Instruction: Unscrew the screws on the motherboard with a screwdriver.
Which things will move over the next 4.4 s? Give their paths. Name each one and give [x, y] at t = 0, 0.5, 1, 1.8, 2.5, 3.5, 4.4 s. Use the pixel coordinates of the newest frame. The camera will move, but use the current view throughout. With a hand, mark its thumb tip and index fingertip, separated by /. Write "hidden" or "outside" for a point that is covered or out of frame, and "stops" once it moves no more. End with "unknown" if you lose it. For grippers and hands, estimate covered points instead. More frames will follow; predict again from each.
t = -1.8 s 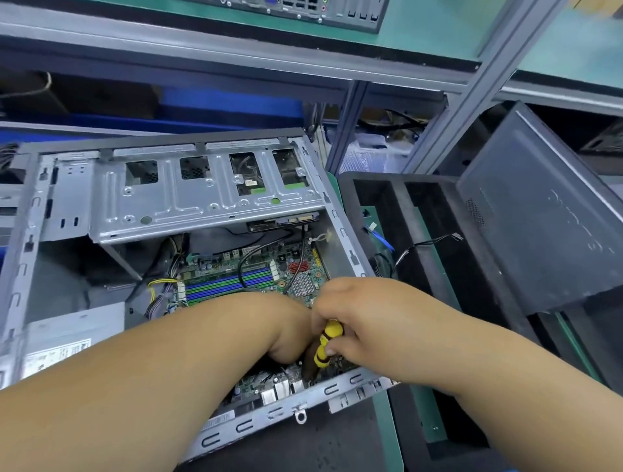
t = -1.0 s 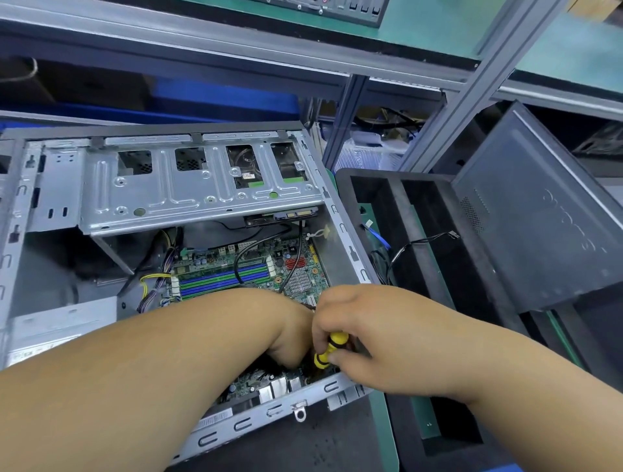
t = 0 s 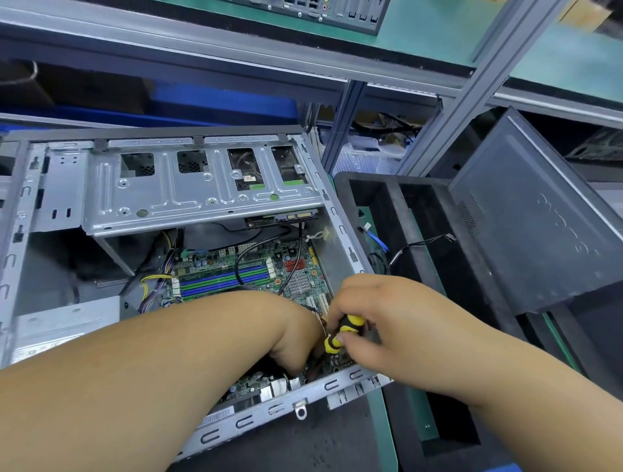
yellow and black screwdriver: [338, 340] [344, 341] [319, 346] [355, 286] [579, 227] [386, 284] [341, 327]
left hand: [301, 362]/[298, 361] [319, 343]/[318, 341] [310, 327]/[309, 323] [307, 333]/[311, 323] [495, 309]/[497, 295] [296, 282]/[306, 286] [319, 328]/[318, 322]
right hand: [338, 336]/[332, 332] [347, 337]/[339, 333] [313, 340]/[301, 330] [363, 277]/[354, 274] [596, 213]/[599, 207] [365, 277]/[380, 255] [323, 332]/[323, 314]

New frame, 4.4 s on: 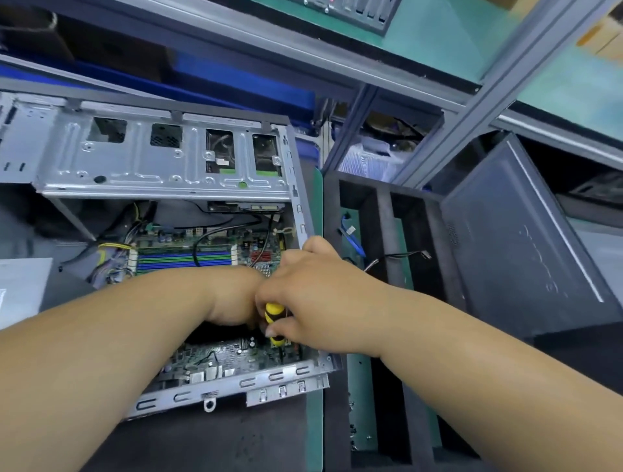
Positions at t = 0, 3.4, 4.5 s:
yellow and black screwdriver: [275, 326] [297, 343] [294, 340]
left hand: [267, 323]/[269, 316] [286, 355]/[296, 345] [285, 353]/[295, 338]
right hand: [255, 328]/[262, 310] [284, 329]/[278, 317] [287, 336]/[264, 331]

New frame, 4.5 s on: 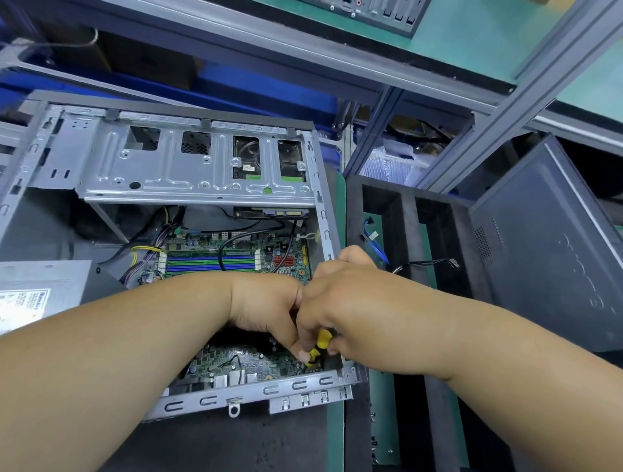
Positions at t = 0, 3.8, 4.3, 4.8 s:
yellow and black screwdriver: [318, 348] [318, 336] [313, 335] [307, 339]
right hand: [311, 344]/[288, 338] [310, 339]/[302, 331] [318, 338]/[307, 329] [314, 336]/[307, 335]

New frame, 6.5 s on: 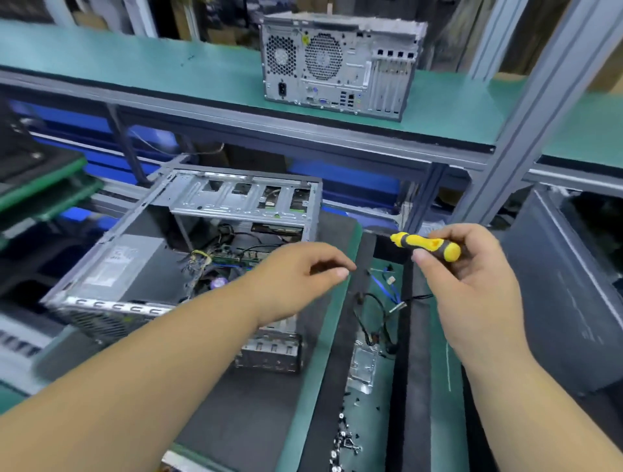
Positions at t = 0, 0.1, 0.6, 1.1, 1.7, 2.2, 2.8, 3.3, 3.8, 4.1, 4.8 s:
yellow and black screwdriver: [417, 243] [387, 238] [227, 214] [184, 212] [209, 219] [215, 229] [209, 233] [207, 233] [206, 234] [204, 234] [193, 224]
left hand: [345, 272]/[357, 269] [307, 255]/[320, 254] [164, 223]/[178, 224] [182, 227]/[190, 228] [181, 243]/[190, 245] unknown
right hand: [419, 252]/[430, 237] [396, 244]/[404, 228] [238, 207]/[237, 189] [187, 213]/[187, 202] [213, 228]/[208, 214] [217, 236]/[213, 224] [209, 239]/[207, 227] [209, 239]/[206, 227] [208, 238]/[205, 226] [206, 241]/[206, 228] [197, 233]/[199, 219]

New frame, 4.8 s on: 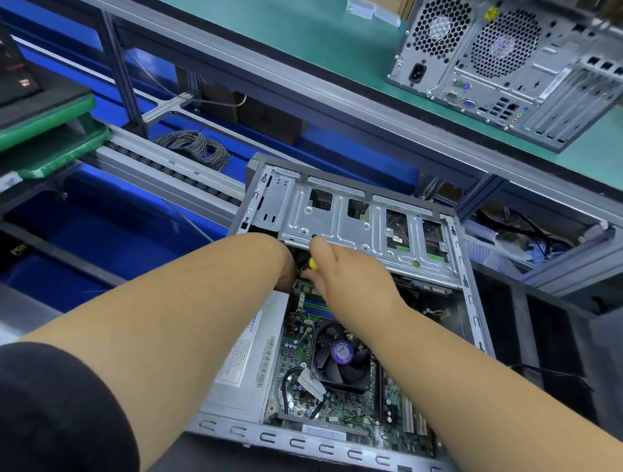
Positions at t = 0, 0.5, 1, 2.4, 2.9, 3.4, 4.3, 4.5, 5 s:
right hand: [314, 276]/[324, 261] [308, 258]/[323, 247] [320, 264]/[323, 259] [306, 256]/[319, 250] [330, 275]/[310, 254] [342, 273]/[314, 249] [305, 262]/[317, 255] [299, 262]/[312, 253] [338, 281]/[313, 252]

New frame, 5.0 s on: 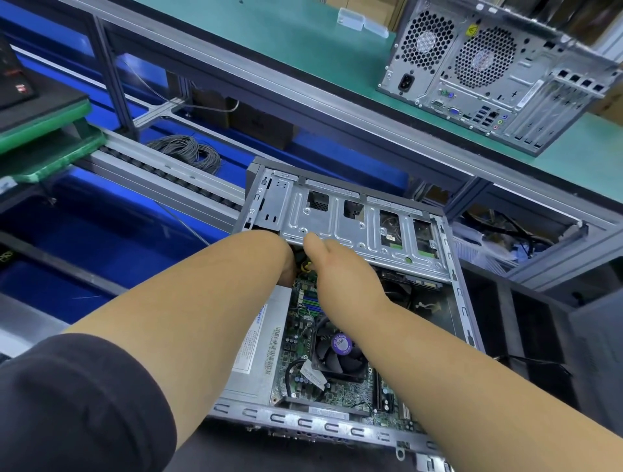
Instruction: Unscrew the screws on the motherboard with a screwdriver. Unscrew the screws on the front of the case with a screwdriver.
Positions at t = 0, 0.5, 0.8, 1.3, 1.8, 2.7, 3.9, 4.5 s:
yellow and black screwdriver: [307, 266] [312, 264] [314, 262] [313, 265] [310, 266] [323, 278] [433, 411] outside
left hand: [275, 287]/[280, 278] [277, 285]/[269, 285] [280, 288]/[271, 285] [279, 286]/[269, 284] [279, 282]/[274, 281] [280, 286]/[288, 272] [448, 372]/[474, 375] outside
right hand: [337, 277]/[313, 250] [316, 266]/[322, 259] [323, 266]/[325, 259] [313, 261]/[319, 250] [344, 279]/[314, 256] [351, 284]/[339, 270] [439, 442]/[452, 435] [454, 392]/[458, 388]

